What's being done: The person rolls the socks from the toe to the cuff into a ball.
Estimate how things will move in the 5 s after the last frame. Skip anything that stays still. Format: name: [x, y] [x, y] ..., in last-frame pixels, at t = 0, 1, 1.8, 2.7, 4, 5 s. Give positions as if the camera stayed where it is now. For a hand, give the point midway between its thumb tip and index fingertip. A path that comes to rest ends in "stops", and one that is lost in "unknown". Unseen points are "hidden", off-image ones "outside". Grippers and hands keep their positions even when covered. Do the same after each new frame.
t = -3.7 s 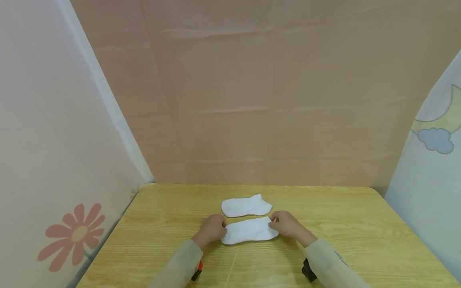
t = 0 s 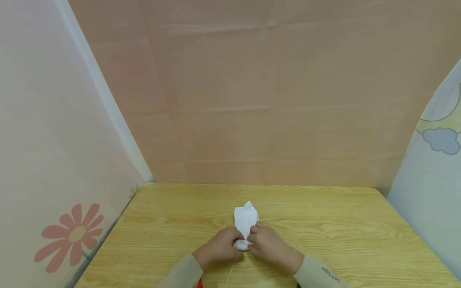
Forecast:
white ankle sock: [246, 228] [247, 228] [246, 228] [246, 233] [244, 238] [246, 241]
white ankle sock: [246, 226] [247, 226] [246, 226] [246, 232] [244, 238] [246, 241]
left hand: [247, 253] [244, 246] [245, 242] [246, 243] [245, 242] [249, 240]

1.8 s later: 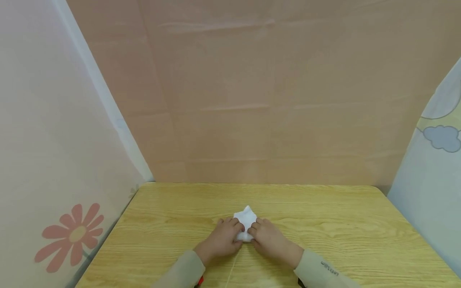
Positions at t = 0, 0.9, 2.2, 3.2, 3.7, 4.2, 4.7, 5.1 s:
white ankle sock: [246, 227] [246, 232] [244, 237] [246, 241] [246, 241] [245, 242] [243, 235] [243, 235]
white ankle sock: [246, 226] [246, 231] [244, 237] [246, 241] [246, 241] [245, 242] [243, 235] [243, 235]

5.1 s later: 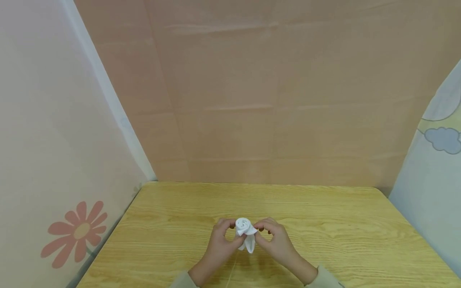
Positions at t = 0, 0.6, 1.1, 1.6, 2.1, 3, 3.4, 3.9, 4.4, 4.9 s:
white ankle sock: [246, 234] [250, 243] [250, 248] [254, 254] [253, 252] [243, 234] [242, 229] [245, 226] [252, 238] [248, 237]
white ankle sock: [246, 234] [250, 243] [250, 248] [254, 254] [253, 252] [243, 234] [242, 229] [245, 226] [252, 238] [248, 237]
left hand: [249, 234] [253, 243] [253, 248] stops
right hand: [256, 235] [261, 229] [256, 237] [257, 244] [258, 240] [259, 244] [257, 249] [261, 239] [265, 234] [264, 234]

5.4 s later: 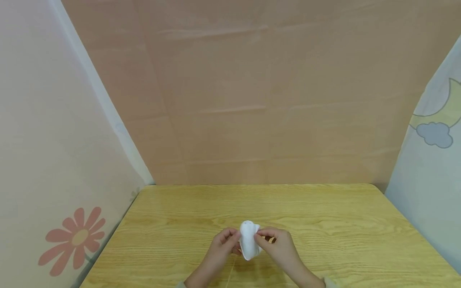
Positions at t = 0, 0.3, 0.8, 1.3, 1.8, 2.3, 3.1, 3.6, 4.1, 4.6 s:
white ankle sock: [249, 239] [248, 238] [250, 238] [250, 237] [252, 234] [251, 237] [240, 233] [243, 238] stops
white ankle sock: [249, 239] [248, 238] [250, 238] [250, 237] [252, 234] [251, 237] [240, 233] [243, 238] stops

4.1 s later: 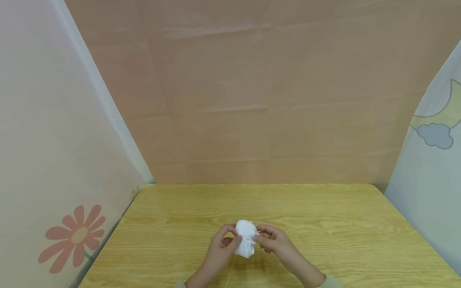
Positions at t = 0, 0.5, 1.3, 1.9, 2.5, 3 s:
left hand: [243, 241] [249, 246] [256, 250] [244, 233] [247, 234] [250, 234]
right hand: [257, 237] [257, 240] [260, 240] [258, 245] [259, 247] [259, 240]

